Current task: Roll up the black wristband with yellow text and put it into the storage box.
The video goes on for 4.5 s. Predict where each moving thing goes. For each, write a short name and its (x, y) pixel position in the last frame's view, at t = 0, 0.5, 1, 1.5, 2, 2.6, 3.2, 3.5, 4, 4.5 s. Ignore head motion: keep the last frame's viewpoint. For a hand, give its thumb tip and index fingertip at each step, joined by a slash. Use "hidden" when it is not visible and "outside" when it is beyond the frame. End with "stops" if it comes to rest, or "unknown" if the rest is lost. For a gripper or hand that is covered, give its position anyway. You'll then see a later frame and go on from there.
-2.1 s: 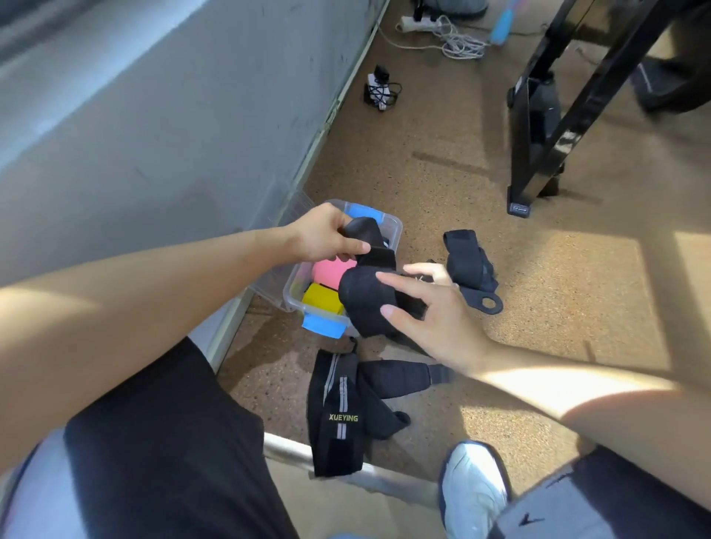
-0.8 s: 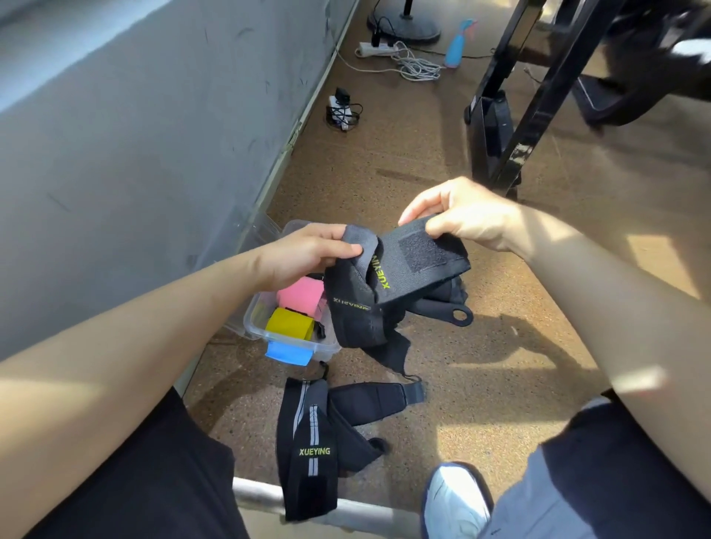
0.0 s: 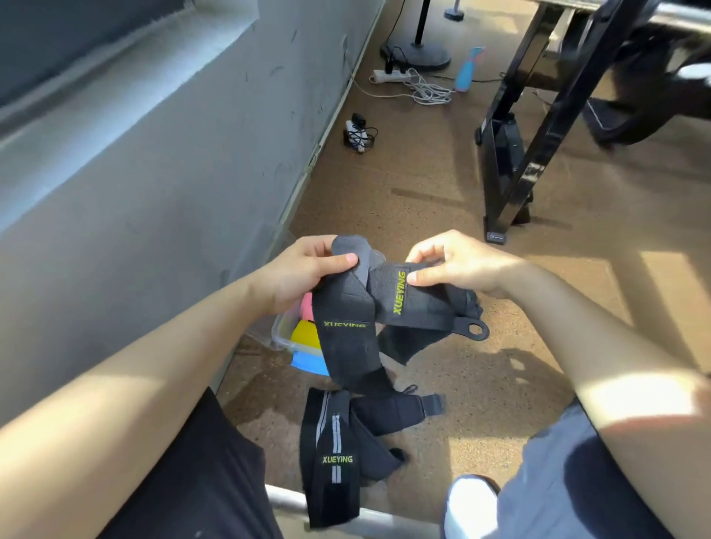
black wristband with yellow text: (345, 320) (343, 290) (347, 301) (364, 281) (356, 306) (363, 316) (363, 296) (329, 300) (332, 303) (331, 306)
black wristband with yellow text: (413, 298) (432, 293) (387, 291) (403, 255) (443, 268) (414, 288) (445, 275) (459, 289) (417, 316) (411, 315)
left hand: (354, 261)/(366, 260) (341, 233)/(348, 237) (346, 229)/(349, 242) (365, 262)/(375, 270) (345, 254)/(357, 260) (370, 286)/(386, 279) (365, 278)/(367, 278) (347, 273)/(352, 275) (360, 267)/(371, 273) (358, 287)/(368, 276)
right hand: (408, 281)/(406, 281) (406, 266)/(409, 265) (383, 257)/(383, 258) (416, 216)/(418, 216) (422, 235)/(420, 226) (396, 256)/(396, 259) (424, 246)/(421, 244) (424, 256)/(421, 253) (381, 285)/(384, 286) (376, 302)/(372, 279)

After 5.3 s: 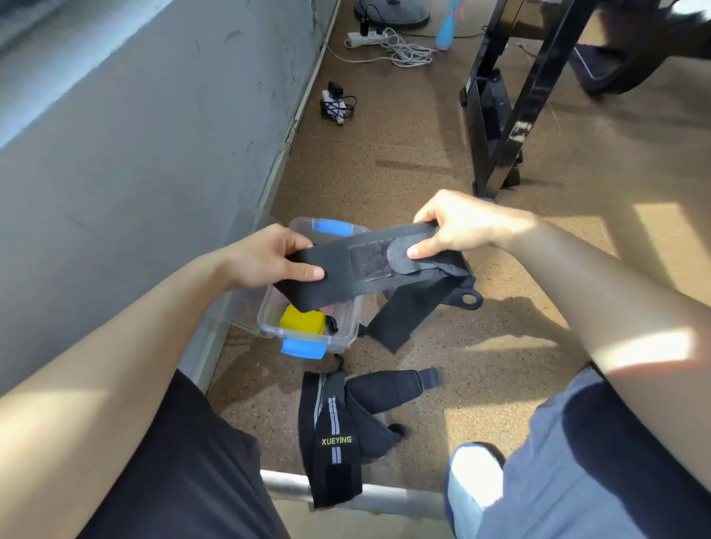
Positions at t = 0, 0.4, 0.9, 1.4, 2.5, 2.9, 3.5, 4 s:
black wristband with yellow text: (344, 270) (347, 276) (341, 262) (362, 239) (363, 257) stops
black wristband with yellow text: (428, 278) (389, 314) (392, 306) (387, 311) (387, 330) stops
left hand: (322, 274)/(316, 275) (336, 273)/(333, 272) (343, 245)/(341, 245) (346, 255)/(348, 205) (348, 224)/(348, 219) (347, 220)/(343, 227) (345, 226)/(346, 211) (347, 226)/(355, 227)
right hand: (405, 256)/(417, 252) (375, 263)/(378, 264) (352, 260)/(353, 244) (375, 227)/(370, 245) (365, 210)/(362, 238) (367, 216)/(357, 218) (363, 216)/(355, 221) (362, 231)/(354, 219)

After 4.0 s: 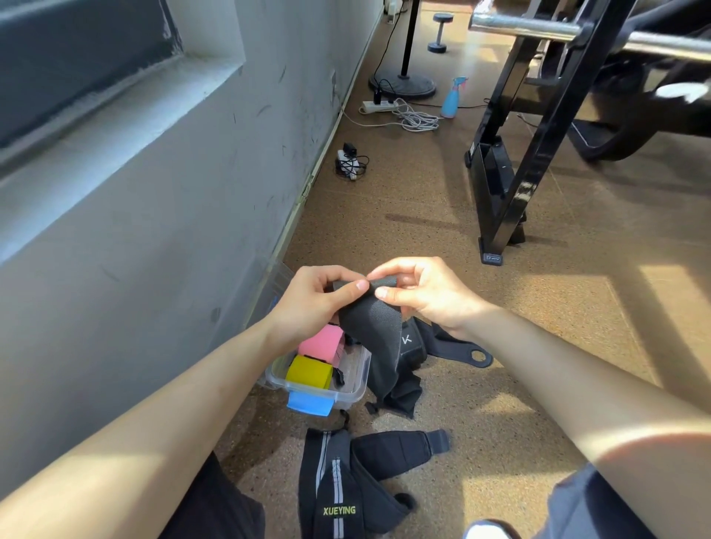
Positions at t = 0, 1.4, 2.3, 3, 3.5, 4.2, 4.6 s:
black wristband with yellow text: (372, 315) (381, 317) (379, 310) (373, 305) (373, 302) stops
black wristband with yellow text: (402, 395) (402, 403) (400, 402) (399, 408) (391, 417) (377, 418) (392, 404)
left hand: (362, 287)/(369, 288) (370, 283)/(368, 276) (371, 288)/(369, 268) (364, 283)/(361, 271) (370, 272)/(369, 267) (367, 291)/(365, 269) (365, 269)/(367, 277)
right hand: (377, 292)/(369, 280) (382, 272)/(374, 276) (381, 272)/(374, 276) (379, 269)/(369, 274) (384, 264)/(373, 268) (386, 251)/(368, 276) (382, 270)/(375, 264)

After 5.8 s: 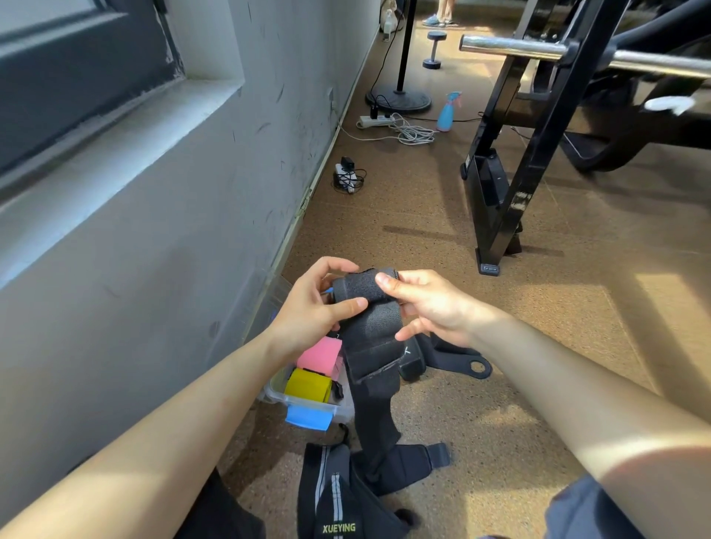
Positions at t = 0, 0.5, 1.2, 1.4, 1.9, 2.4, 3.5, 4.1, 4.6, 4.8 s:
black wristband with yellow text: (367, 306) (366, 308) (368, 296) (368, 296) (365, 295) (368, 293) (367, 292) (363, 291) (367, 286) (370, 286)
black wristband with yellow text: (375, 417) (375, 397) (373, 387) (379, 381) (362, 380) (373, 373) (370, 353) (360, 335) (377, 323) (371, 322)
left hand: (365, 299)/(356, 273) (361, 285)/(366, 292) (368, 302)/(356, 268) (368, 284)/(371, 285) (363, 283)/(366, 283) (367, 298)/(364, 261) (367, 307)/(362, 264) (363, 290)/(360, 271) (366, 306)/(359, 259) (365, 285)/(362, 274)
right hand: (377, 278)/(366, 291) (378, 305)/(367, 275) (375, 286)/(373, 268) (378, 289)/(374, 267) (372, 295)/(369, 273) (378, 267)/(368, 277) (377, 274)/(368, 279) (375, 302)/(370, 265) (375, 276)/(371, 272) (378, 285)/(377, 262)

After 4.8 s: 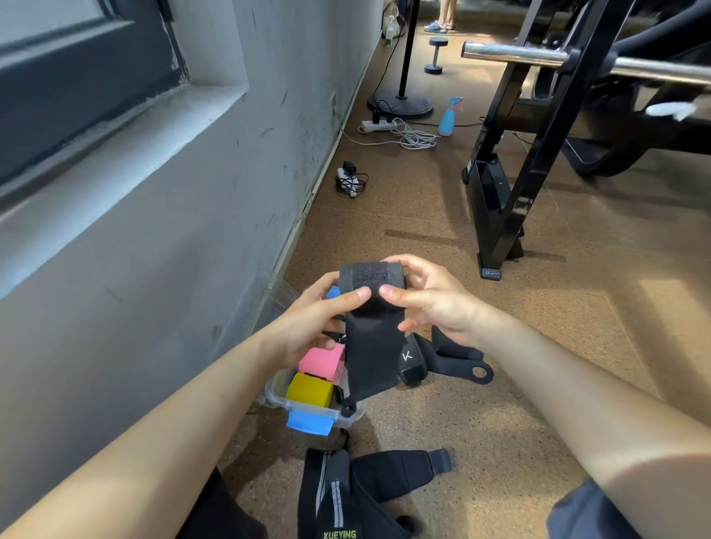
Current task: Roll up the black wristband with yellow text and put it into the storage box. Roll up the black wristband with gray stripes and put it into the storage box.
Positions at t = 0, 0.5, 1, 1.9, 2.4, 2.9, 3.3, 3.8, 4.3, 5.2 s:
black wristband with yellow text: (372, 291) (364, 290) (369, 297) (369, 298) (347, 312) (350, 355) (351, 360) (354, 368) (352, 374) hidden
black wristband with yellow text: (373, 328) (365, 321) (369, 319) (369, 298) (347, 312) (350, 355) (351, 360) (354, 368) (352, 374) hidden
black wristband with gray stripes: (332, 511) (332, 511) (332, 511) (332, 511) (332, 511) (332, 511) (332, 511) (332, 511) (332, 511) (349, 451)
black thumb-loop wrist brace: (391, 473) (391, 473) (391, 473) (391, 473) (391, 473) (391, 473) (391, 473) (391, 473) (391, 473) (390, 434)
left hand: (367, 291)/(364, 279) (361, 296)/(355, 270) (359, 278)/(362, 284) (358, 281)/(363, 284) (350, 318)/(339, 299) (363, 369)/(348, 337) (355, 368)/(343, 335) (354, 376)/(360, 356) (344, 372)/(351, 359) (380, 396)/(366, 383)
right hand: (381, 290)/(379, 267) (383, 271)/(370, 282) (378, 298)/(378, 270) (377, 311)/(374, 278) (376, 321)/(376, 289) (368, 370)/(372, 329) (368, 373)/(371, 330) (368, 375)/(370, 332) (371, 382)/(378, 351) (379, 397)/(386, 383)

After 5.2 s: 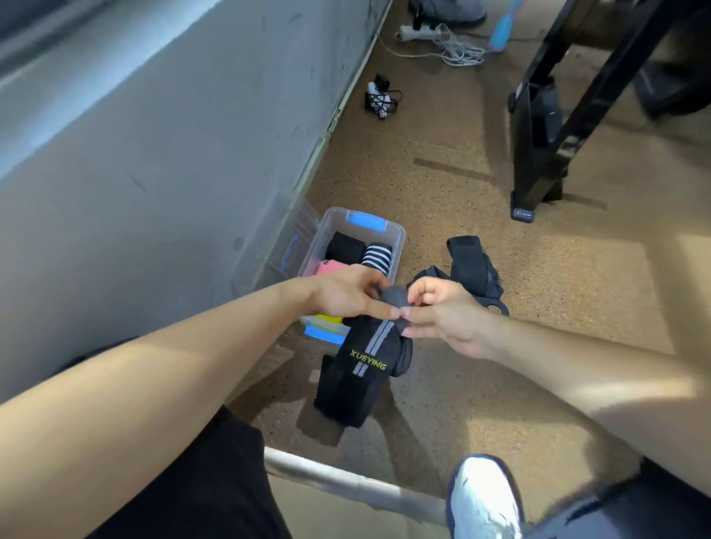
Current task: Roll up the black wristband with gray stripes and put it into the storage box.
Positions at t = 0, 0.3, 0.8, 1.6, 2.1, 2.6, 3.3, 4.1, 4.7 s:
black wristband with gray stripes: (364, 361) (364, 316) (348, 304) (382, 298) (374, 278) (338, 311) (314, 336) (329, 327) (346, 329)
black thumb-loop wrist brace: (402, 353) (424, 332) (437, 361) (421, 355) stops
black wrist brace with K logo: (472, 272) (472, 272) (472, 272) (455, 275) (451, 240) (455, 279) (397, 312) (441, 307) (447, 301)
left hand: (400, 315)/(386, 303) (389, 262)/(399, 266) (372, 250)/(373, 260) (399, 246)/(400, 256) (400, 222)/(394, 215) (409, 281)/(392, 285) (385, 297)/(370, 297) (384, 285)/(395, 255) (390, 286)/(379, 285)
right hand: (398, 316)/(407, 304) (410, 297)/(403, 272) (421, 336)/(421, 327) (456, 273)/(468, 271) (466, 244)/(439, 224) (459, 265)/(451, 261) (394, 310)/(376, 255) (409, 272)/(402, 275) (417, 266)/(411, 269)

